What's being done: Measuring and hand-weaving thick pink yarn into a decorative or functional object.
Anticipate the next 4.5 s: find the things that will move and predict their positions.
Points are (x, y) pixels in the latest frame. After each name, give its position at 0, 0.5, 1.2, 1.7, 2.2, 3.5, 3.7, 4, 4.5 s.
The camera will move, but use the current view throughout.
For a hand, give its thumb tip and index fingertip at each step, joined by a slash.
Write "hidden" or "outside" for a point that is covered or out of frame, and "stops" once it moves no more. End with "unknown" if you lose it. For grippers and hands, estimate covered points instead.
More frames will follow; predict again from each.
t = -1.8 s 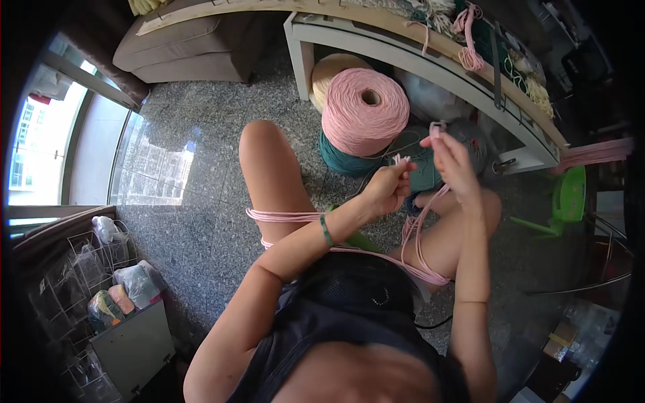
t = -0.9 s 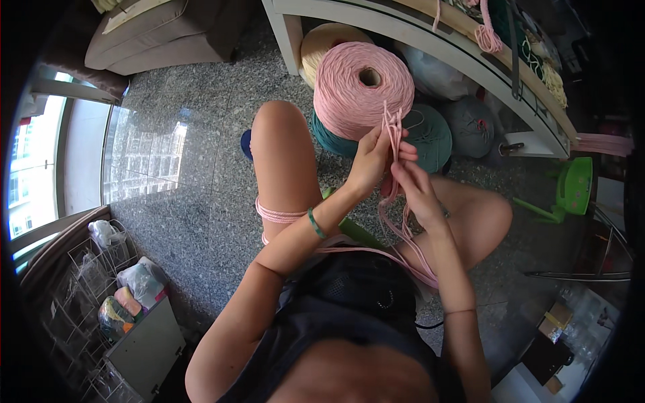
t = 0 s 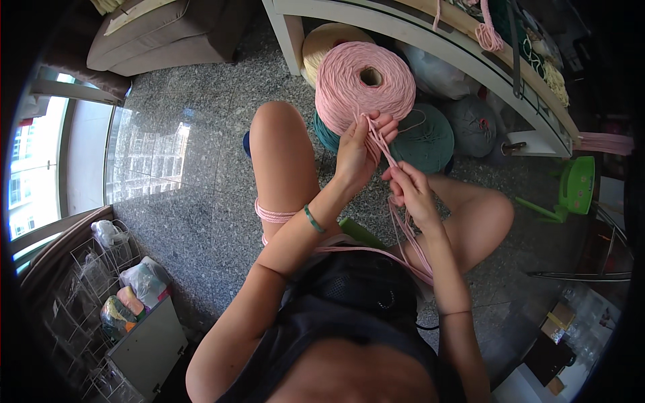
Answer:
bundle of long pink yarn strands: (387, 151) (395, 141) (386, 150) (394, 149) (389, 150) (387, 153) (389, 153) (387, 150) (383, 142)
left hand: (361, 117)/(378, 114) (367, 122)/(378, 115) (369, 124)/(384, 123) (366, 125)/(378, 126) (378, 139)/(395, 140) (380, 139)/(393, 132) (383, 141)/(394, 133) (382, 141)/(392, 131) (383, 140)/(397, 137)
right hand: (395, 168)/(386, 178) (401, 160)/(391, 167) (393, 167)/(388, 176) (411, 159)/(401, 161) (399, 159)/(397, 162) (396, 153)/(388, 159) (399, 152)/(392, 156) (399, 150)/(397, 152) (387, 153)/(392, 156)

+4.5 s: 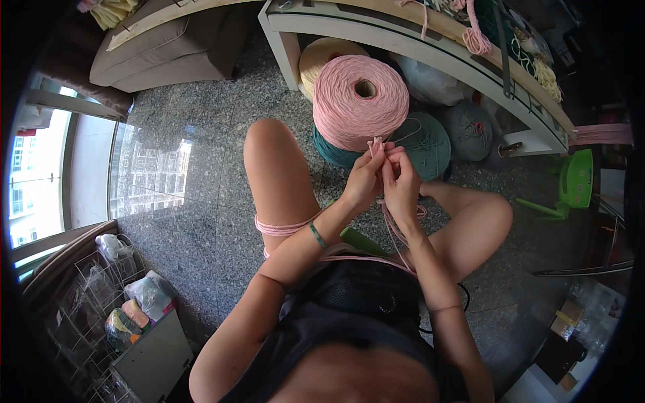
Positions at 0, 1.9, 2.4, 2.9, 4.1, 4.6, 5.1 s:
bundle of long pink yarn strands: (379, 151) (521, 141) (455, 244) outside (354, 88) (415, 185) (410, 244)
right hand: (384, 161)/(389, 164) (539, 195)/(530, 197) (563, 276)/(557, 269) (573, 289)/(565, 286) unknown

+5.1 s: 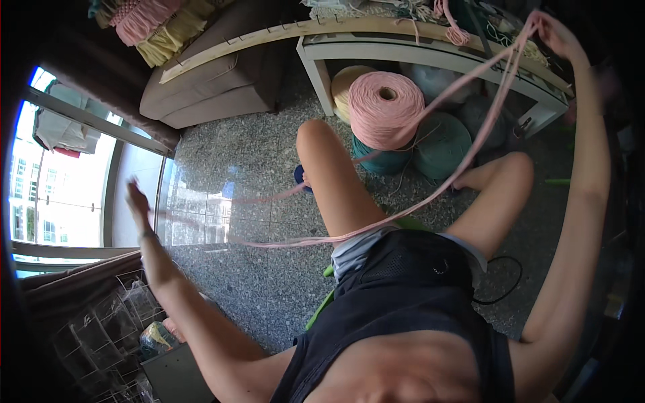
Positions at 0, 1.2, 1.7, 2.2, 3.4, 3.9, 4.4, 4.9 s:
bundle of long pink yarn strands: (443, 186) (403, 128) (407, 133) (440, 132) (424, 82) (386, 113) (390, 120) (394, 141)
metal ruler: (482, 32) (482, 32) (482, 32) (482, 32) (482, 32) (473, 32) (443, 71) (392, 113)
left hand: (134, 186)/(135, 181) (190, 353)/(187, 350) (210, 359)/(206, 357) (228, 152)/(217, 141) (420, 91)/(428, 99) (376, 95)/(383, 93) (372, 94)/(374, 90) (356, 91)/(370, 86)
right hand: (538, 12)/(532, 13) (543, 97)/(541, 101) (545, 101)/(538, 102) (511, 77)/(513, 84) (442, 57)/(440, 62) (479, 49)/(488, 65) (461, 121)/(462, 134) (425, 153)/(434, 164)

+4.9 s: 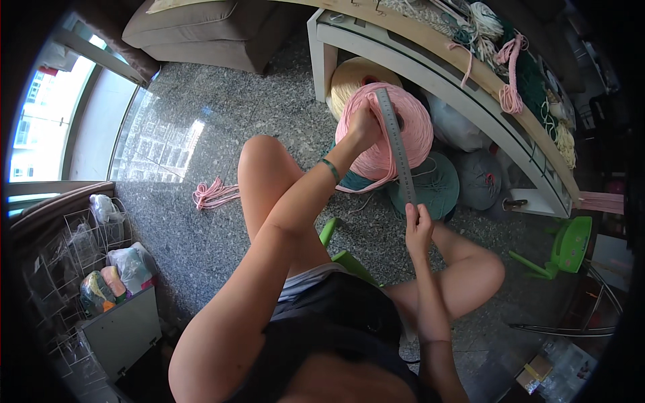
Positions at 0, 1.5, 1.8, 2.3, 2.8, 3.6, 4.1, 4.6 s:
bundle of long pink yarn strands: (384, 173) (368, 188) (372, 189) (371, 188) (372, 182) (374, 178) (374, 174) (375, 170)
metal ruler: (397, 149) (396, 139) (393, 138) (391, 134) (391, 133) (396, 134) (404, 141) (405, 154)
left hand: (368, 97)/(388, 99) (371, 102)/(380, 98) (372, 102)/(380, 99) (370, 102)/(380, 99) (370, 101)/(378, 97) (375, 97)/(384, 97) (383, 146)/(387, 152) (384, 144)/(391, 150)
right hand: (411, 206)/(415, 220) (400, 169)/(414, 165) (385, 164)/(403, 158) (383, 161)/(397, 161) (382, 160)/(393, 161) (384, 159)/(384, 161) (388, 156)/(386, 156) (396, 150)/(390, 150)

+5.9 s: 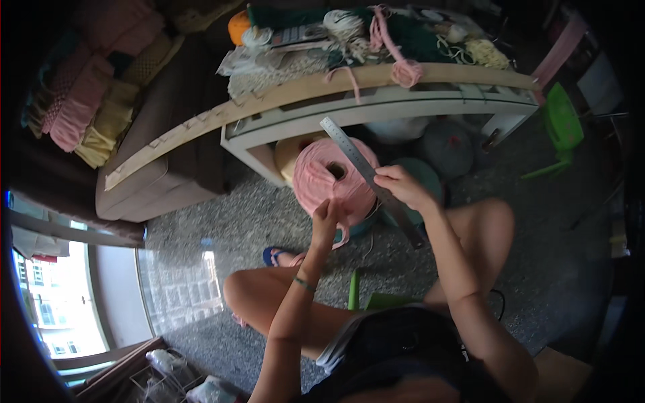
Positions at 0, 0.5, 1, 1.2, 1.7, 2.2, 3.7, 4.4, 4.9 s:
bundle of long pink yarn strands: (335, 196) (340, 196) (335, 203) (335, 206) (327, 194) (331, 194) (336, 191) (335, 191) (338, 216)
metal ruler: (371, 178) (460, 74) (448, 74) (433, 75) stops
short pink yarn piece: (352, 76) (352, 76) (352, 76) (352, 76) (342, 69) (350, 199) (343, 195) stops
left hand: (336, 201)/(344, 206) (339, 203)/(348, 208) (338, 212)/(342, 213) (339, 216)/(343, 218) (330, 199)/(338, 202) (330, 197)/(341, 199) (339, 200)/(339, 204) (336, 203)/(333, 197) (330, 211)/(334, 200)
right hand: (375, 181)/(374, 187) (450, 52)/(449, 53) (445, 50)/(449, 45) (380, 54)/(378, 55) (351, 64)/(353, 63) (350, 197)/(351, 196) (342, 196)/(345, 198) stops

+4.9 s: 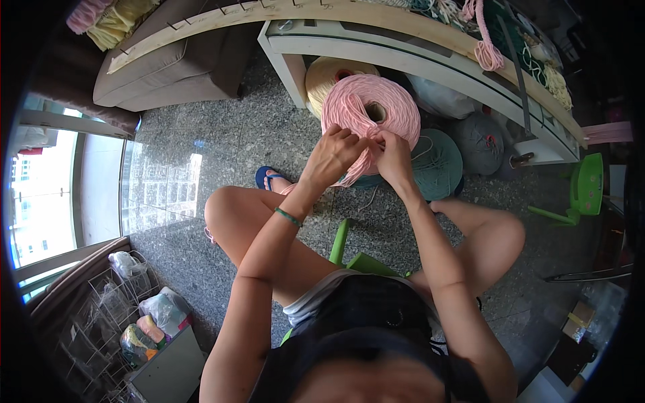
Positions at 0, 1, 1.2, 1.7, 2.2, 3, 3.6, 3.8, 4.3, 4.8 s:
left hand: (356, 152)/(365, 143) (371, 138)/(362, 136) (373, 139)/(357, 141) (368, 136)/(368, 141) (374, 152)/(371, 134) (367, 141)/(361, 126) (369, 145)/(367, 134) (368, 146)/(370, 139) (369, 153)/(360, 147) (369, 143)/(364, 136)
right hand: (371, 140)/(376, 144) (373, 146)/(367, 145) (367, 150)/(362, 152) (372, 142)/(373, 147) (378, 143)/(380, 147) (377, 143)/(376, 138) (382, 146)/(377, 147) (383, 145)/(377, 144) (373, 145)/(371, 144) (376, 145)/(375, 144)

